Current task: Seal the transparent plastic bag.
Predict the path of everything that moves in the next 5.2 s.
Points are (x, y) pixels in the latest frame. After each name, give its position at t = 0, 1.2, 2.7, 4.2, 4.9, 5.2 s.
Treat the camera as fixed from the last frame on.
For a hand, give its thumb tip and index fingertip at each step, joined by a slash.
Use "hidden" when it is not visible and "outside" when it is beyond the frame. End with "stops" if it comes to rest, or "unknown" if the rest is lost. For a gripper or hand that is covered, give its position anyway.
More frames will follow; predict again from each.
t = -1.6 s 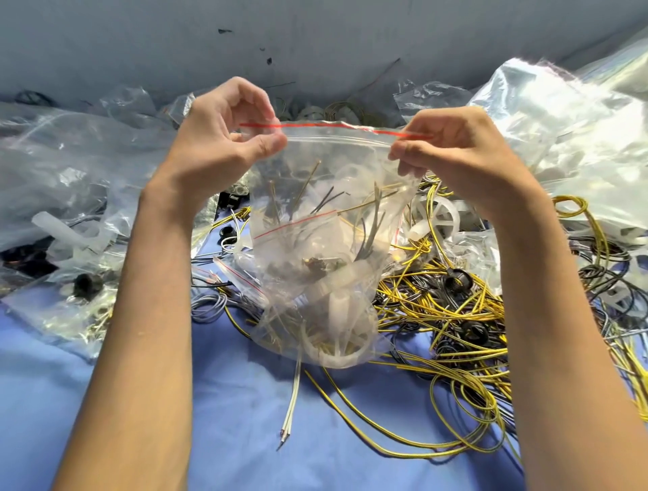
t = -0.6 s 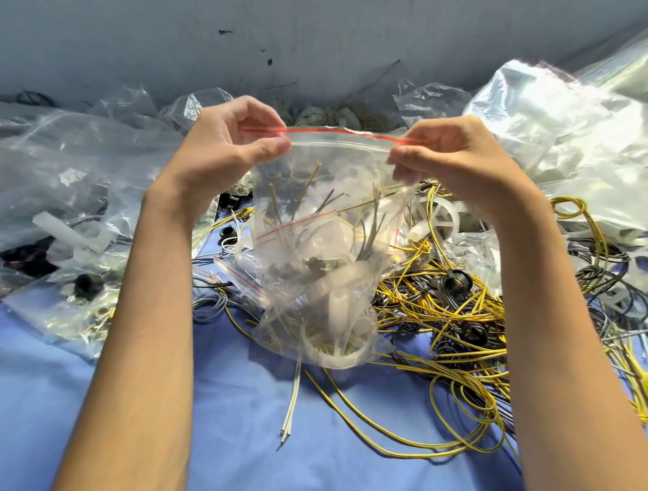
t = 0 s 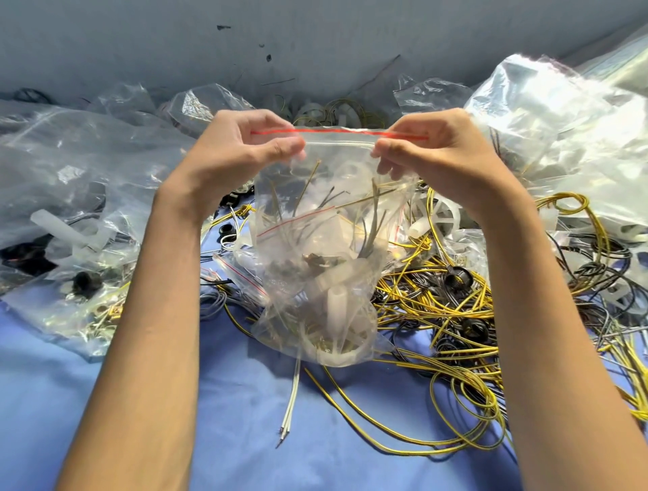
filled transparent zip bag: (326, 245) (329, 252) (329, 253) (455, 76) (524, 103) (579, 116)
left hand: (304, 146)/(304, 142) (336, 158)/(345, 153) (314, 158)/(329, 150) (237, 96)/(238, 116) (239, 204)/(218, 210) (237, 206)/(217, 212)
right hand: (377, 148)/(372, 157) (362, 143)/(357, 145) (373, 147)/(361, 150) (431, 96)/(503, 41) (442, 150)/(469, 156) (458, 162)/(484, 190)

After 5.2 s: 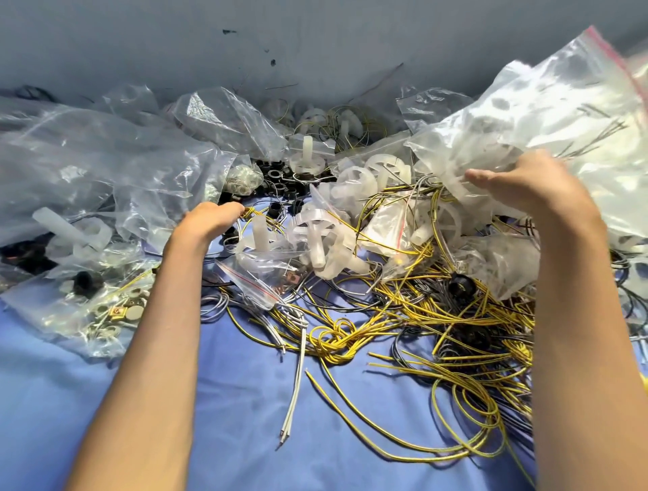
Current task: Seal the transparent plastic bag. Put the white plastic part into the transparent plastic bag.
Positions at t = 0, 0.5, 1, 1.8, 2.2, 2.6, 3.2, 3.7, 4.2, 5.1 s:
transparent zip bag with red strip: (167, 194) (186, 183) (258, 129) (391, 129) (383, 169) (351, 279) (406, 281) (399, 272) (399, 248) (224, 227)
left hand: (241, 208)/(219, 214) (244, 185)/(232, 200) (251, 111)/(241, 137) (334, 149)/(358, 124) (300, 182)/(309, 175) (376, 160)/(380, 131) (381, 164)/(351, 162) (370, 161)/(364, 129) (319, 103)/(321, 118) (271, 140)/(245, 124)
right hand: (462, 170)/(487, 198) (410, 184)/(423, 179) (409, 182)/(432, 168) (420, 124)/(476, 54) (438, 123)/(446, 119) (372, 145)/(385, 131) (376, 144)/(377, 132) (363, 146)/(374, 133) (389, 140)/(404, 114) (344, 256)/(332, 229)

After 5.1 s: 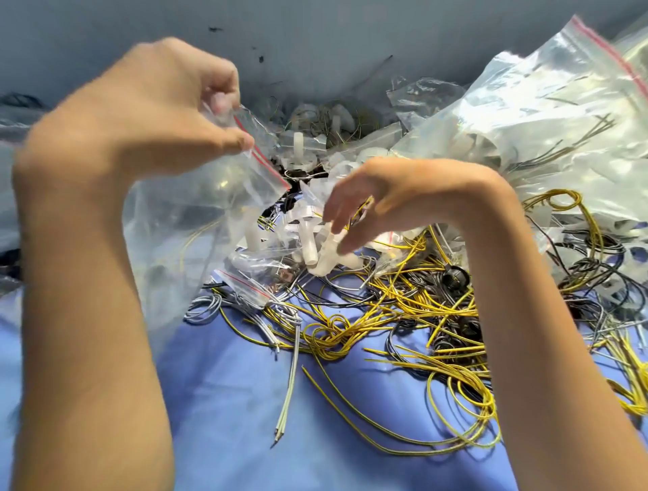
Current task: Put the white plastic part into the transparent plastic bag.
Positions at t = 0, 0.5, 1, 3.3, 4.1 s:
transparent zip bag with red strip: (192, 228) (223, 277) (225, 278) (236, 281) (237, 288)
white plastic wheel part: (333, 253) (333, 253) (354, 211) (200, 321) (206, 319)
left hand: (253, 137)/(224, 122) (292, 203)/(262, 180) (309, 229)/(294, 209) (300, 187)/(284, 167) (278, 178)/(260, 177)
right hand: (333, 252)/(320, 226) (345, 268)/(321, 252) (359, 196)/(346, 188) (340, 175)/(338, 184) (309, 268)/(323, 266)

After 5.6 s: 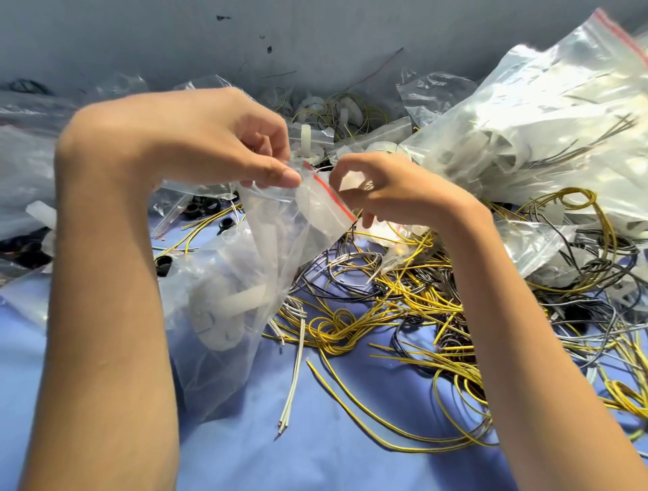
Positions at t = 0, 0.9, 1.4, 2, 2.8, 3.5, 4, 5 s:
transparent zip bag with red strip: (253, 278) (274, 276) (275, 272) (276, 272) (269, 278) (292, 307) (283, 296) (283, 296)
white plastic wheel part: (223, 309) (234, 317) (237, 312) (242, 315) (254, 316) (275, 332) (273, 327) (268, 319)
white plastic wheel part: (329, 197) (361, 197) (335, 206) (310, 220) (284, 266) (306, 276) (303, 272) (296, 264)
knotted yellow cable: (346, 326) (346, 326) (346, 326) (346, 326) (346, 326) (346, 326) (349, 325) (356, 250)
left hand: (306, 181)/(283, 181) (372, 188)/(350, 184) (380, 172)/(357, 169) (396, 166)/(367, 158) (321, 152)/(299, 151) (382, 254)/(379, 259) (387, 309)/(373, 296) (390, 169)/(379, 203)
right hand: (340, 197)/(331, 196) (364, 151)/(372, 174) (349, 171)/(353, 191) (333, 194)/(318, 191) (350, 177)/(343, 190) (389, 226)/(391, 238) (380, 205)/(393, 228) (380, 189)/(379, 206)

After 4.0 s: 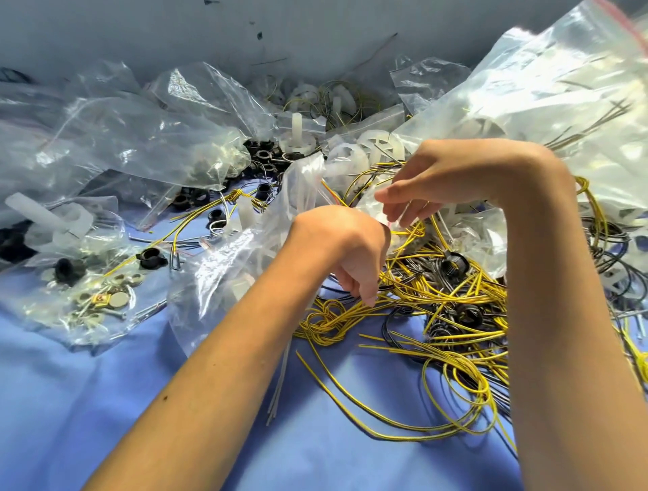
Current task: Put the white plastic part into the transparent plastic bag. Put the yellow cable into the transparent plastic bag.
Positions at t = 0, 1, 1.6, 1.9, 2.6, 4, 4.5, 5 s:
transparent zip bag with red strip: (238, 263) (238, 263) (238, 263) (238, 263) (238, 263) (250, 282) (271, 263) (302, 263)
white plastic wheel part: (289, 262) (281, 254) (281, 254) (281, 254) (281, 254) (279, 256) (280, 255) (302, 265)
knotted yellow cable: (339, 316) (342, 239) (373, 195) (376, 145) (364, 121) (315, 165) (282, 188) (274, 239)
left hand: (377, 299)/(364, 286) (378, 156)/(368, 192) (371, 194)/(368, 201) (370, 133)/(376, 138) (344, 127)/(345, 116) (308, 140)/(270, 166) (378, 121)/(345, 149) (428, 107)/(395, 144)
right hand: (369, 193)/(383, 217) (367, 176)/(368, 194) (367, 162)/(368, 190) (348, 173)/(334, 159) (363, 117)/(359, 154) (344, 142)/(333, 143) (336, 165)/(342, 187) (318, 208)/(283, 169)

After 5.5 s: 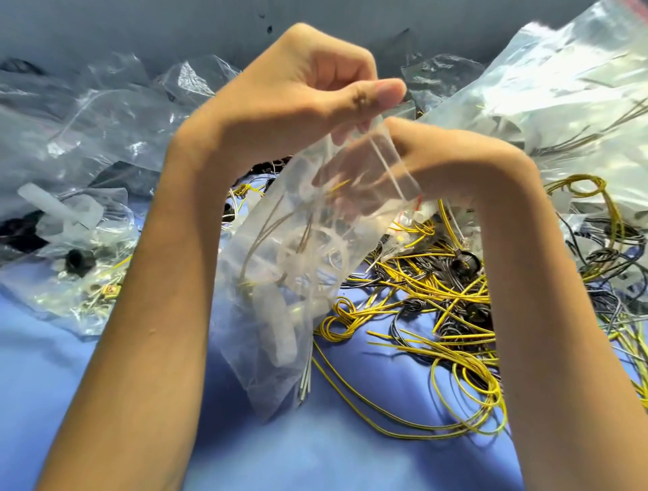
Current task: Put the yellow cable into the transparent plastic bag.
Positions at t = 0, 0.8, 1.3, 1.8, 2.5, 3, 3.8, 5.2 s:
transparent zip bag with red strip: (299, 258) (278, 277) (306, 306) (291, 303) stops
white plastic wheel part: (275, 324) (281, 317) (299, 336) (295, 324) stops
knotted yellow cable: (268, 238) (245, 261) (243, 260) (237, 271) stops
coiled grey cable: (356, 256) (356, 256) (356, 256) (356, 256) (359, 254) (371, 213) (380, 155) (383, 149)
left hand: (403, 94)/(370, 131) (335, 144)/(299, 147) (393, 235)/(374, 235) (337, 241)/(324, 235) (338, 245)/(330, 241) (352, 199)/(357, 196) (364, 129)/(362, 134) (355, 131)/(353, 146)
right hand: (331, 197)/(318, 188) (382, 218)/(377, 208) (401, 232)/(401, 239) (403, 187)/(409, 209) (392, 191)/(403, 215) (393, 204)/(400, 222) (392, 153)/(374, 149) (407, 143)/(409, 130)

